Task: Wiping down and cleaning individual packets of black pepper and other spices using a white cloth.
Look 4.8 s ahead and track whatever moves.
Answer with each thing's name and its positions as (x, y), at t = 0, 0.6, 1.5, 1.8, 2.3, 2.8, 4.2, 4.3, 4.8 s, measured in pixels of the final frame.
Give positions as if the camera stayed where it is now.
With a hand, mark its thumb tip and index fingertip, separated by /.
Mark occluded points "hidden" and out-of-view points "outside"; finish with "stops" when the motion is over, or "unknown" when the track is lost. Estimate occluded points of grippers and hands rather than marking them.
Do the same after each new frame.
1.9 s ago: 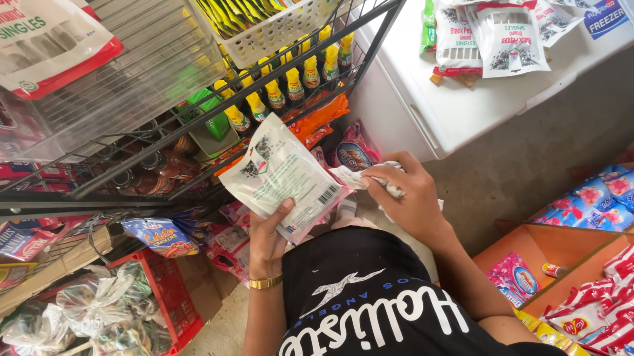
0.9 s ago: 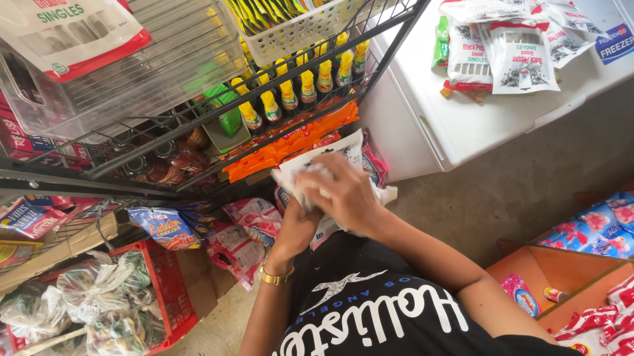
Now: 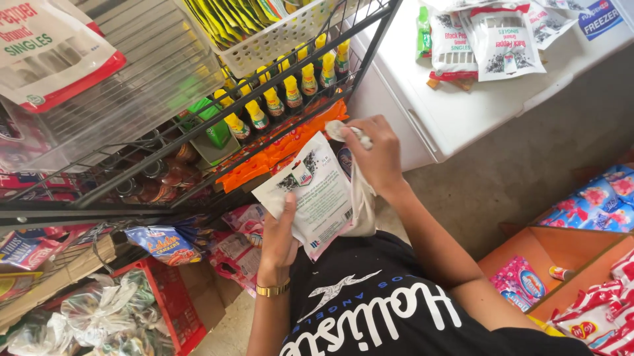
white cloth: (355, 158) (317, 183) (382, 175) (353, 157) (366, 177) (405, 124) (238, 240) (238, 238) (211, 239)
white and red black pepper packet: (309, 196) (303, 185) (312, 204) (319, 202) (312, 190) (304, 203) (274, 269) (264, 276) (229, 288)
left hand: (289, 195)/(297, 182) (283, 192)/(303, 181) (293, 220)/(290, 187) (309, 205)/(311, 195) (312, 200)/(310, 187) (290, 211)/(285, 200) (266, 259)/(269, 246) (254, 262)/(255, 254) (213, 279)/(216, 265)
right hand: (345, 132)/(350, 128) (301, 181)/(304, 172) (341, 198)/(340, 180) (335, 172)/(341, 147) (311, 180)/(318, 162) (392, 121)/(383, 108) (236, 226)/(241, 224) (223, 249)/(244, 239) (195, 254)/(220, 256)

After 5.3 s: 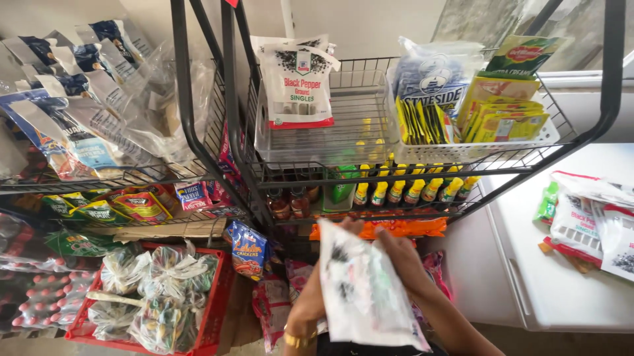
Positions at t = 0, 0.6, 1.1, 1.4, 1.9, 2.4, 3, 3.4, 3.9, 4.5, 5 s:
white cloth: (376, 247) (459, 252) (388, 220) (381, 222) (388, 261) (428, 228) (443, 279) (436, 276) (466, 288) (565, 281) (633, 289)
white and red black pepper packet: (365, 289) (360, 247) (357, 254) (353, 254) (340, 198) (333, 90) (291, 86) (296, 78) (315, 75) (353, 64) (353, 64)
white and red black pepper packet: (622, 242) (622, 242) (622, 242) (622, 242) (622, 242) (622, 242) (622, 242) (622, 242) (622, 242) (622, 242) outside
left hand: (349, 266)/(349, 223) (352, 258)/(354, 245) (352, 260)/(362, 250) (347, 254)/(351, 248) (318, 190)/(308, 175) (312, 70)/(309, 49) (268, 69)/(277, 63) (274, 48)/(275, 32) (305, 82)/(301, 68) (332, 197)/(334, 182) (386, 226)/(394, 218)
right hand: (381, 234)/(377, 257) (476, 254)/(435, 234) (377, 243)/(380, 207) (392, 213)/(380, 212) (391, 240)/(389, 230) (423, 213)/(423, 203) (444, 255)/(441, 250) (442, 255)/(438, 253) (479, 262)/(477, 261) outside outside

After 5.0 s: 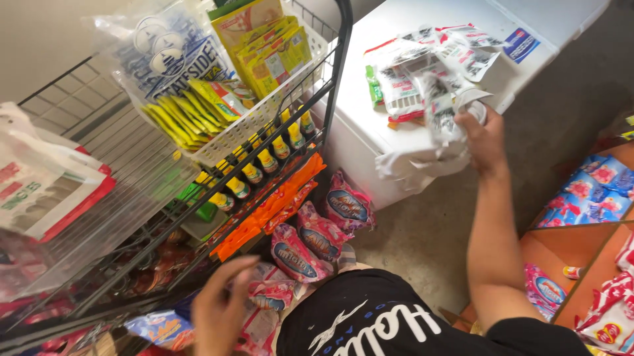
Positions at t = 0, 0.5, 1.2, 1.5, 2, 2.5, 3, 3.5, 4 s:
white cloth: (436, 153) (382, 261) (299, 251) (290, 261) (314, 225) (345, 221) (325, 229) (344, 233) (383, 203)
white and red black pepper packet: (446, 101) (356, 244) (275, 224) (284, 223) (295, 244) (306, 244) (329, 251) (346, 220) (347, 245)
left hand: (246, 274)/(248, 258) (337, 262)/(311, 206) (304, 260)/(299, 233) (310, 263)/(304, 244) (326, 280)/(313, 235) (337, 267)/(315, 235) (329, 267)/(322, 233) (333, 260)/(335, 235) (335, 268)/(333, 241)
right hand: (460, 117)/(459, 107) (401, 212)/(379, 185) (289, 270)/(293, 260) (295, 276)/(291, 269) (321, 220)/(307, 202) (341, 193)/(339, 181) (327, 241)/(313, 229) (326, 247)/(326, 211) (386, 193)/(385, 177)

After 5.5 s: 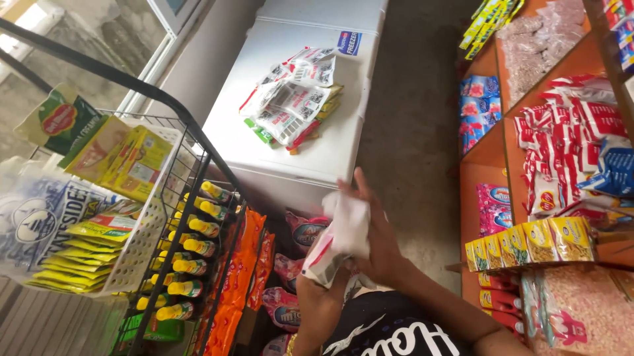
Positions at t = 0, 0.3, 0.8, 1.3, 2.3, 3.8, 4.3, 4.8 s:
white cloth: (349, 222) (387, 220) (391, 216) (380, 220) (444, 245) (356, 252) (338, 219) (300, 256)
white and red black pepper packet: (329, 255) (354, 255) (360, 273) (370, 287) (338, 250) (322, 263) (308, 267) (307, 284)
left hand: (349, 263)/(337, 238) (371, 269)/(366, 242) (375, 284)/(352, 256) (353, 342)/(355, 286) (343, 284)/(335, 261) (286, 277)/(299, 245) (302, 277)/(300, 270) (285, 271)/(291, 252)
right hand: (336, 234)/(338, 197) (372, 247)/(404, 192) (409, 221)/(393, 229) (358, 245)/(359, 232) (351, 273)/(352, 248) (334, 207)/(324, 189) (319, 221)/(324, 200) (291, 263)/(289, 243)

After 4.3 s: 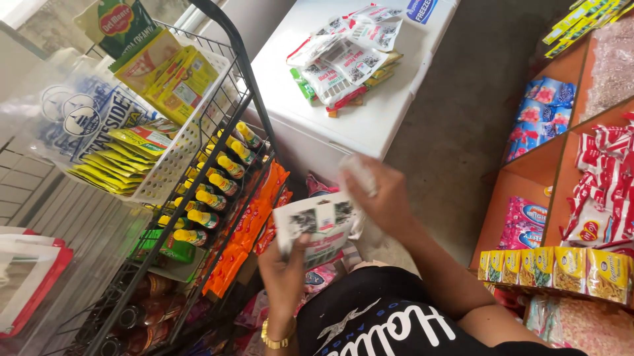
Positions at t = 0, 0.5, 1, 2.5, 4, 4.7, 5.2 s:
white cloth: (359, 188) (313, 216) (336, 229) (330, 318) (322, 275) (318, 317) (310, 268)
white and red black pepper packet: (317, 229) (311, 245) (315, 217) (286, 295) (302, 283) (278, 293) (270, 241)
left hand: (309, 237)/(308, 230) (293, 228)/(302, 212) (284, 224)/(308, 211) (246, 302)/(276, 272) (276, 283)/(314, 262) (246, 303)/(279, 272) (278, 272)/(302, 255)
right hand: (340, 186)/(349, 167) (303, 221)/(305, 201) (309, 247)/(305, 218) (276, 323)/(276, 284) (311, 289)/(325, 251) (301, 288)/(315, 252) (311, 282)/(329, 249)

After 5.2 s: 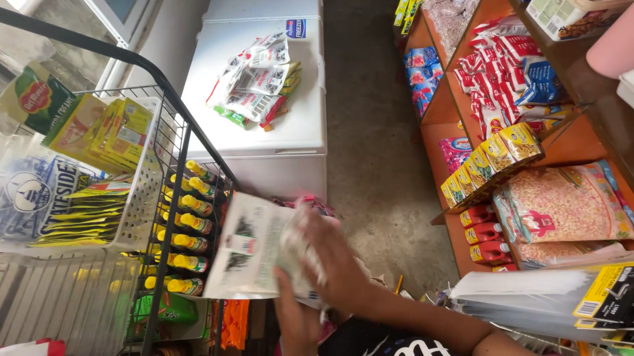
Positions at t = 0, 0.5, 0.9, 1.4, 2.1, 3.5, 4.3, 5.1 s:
white cloth: (302, 247) (304, 258) (333, 212) (313, 256) (314, 234) (327, 200) (305, 235) (315, 220)
white and red black pepper packet: (260, 249) (262, 243) (287, 251) (316, 299) (306, 281) (313, 276) (304, 291) (306, 287)
left hand: (278, 271)/(294, 251) (282, 257)/(291, 240) (293, 293)/(278, 271) (303, 308)/(291, 290) (308, 285)/(297, 273) (281, 314)/(273, 290) (310, 284)/(307, 274) (308, 289)/(299, 278)
right hand: (308, 258)/(311, 224) (305, 268)/(305, 235) (318, 205)/(313, 196) (306, 269)/(304, 249) (304, 247)/(307, 226) (319, 206)/(320, 197) (298, 242)/(307, 236) (306, 219)/(312, 219)

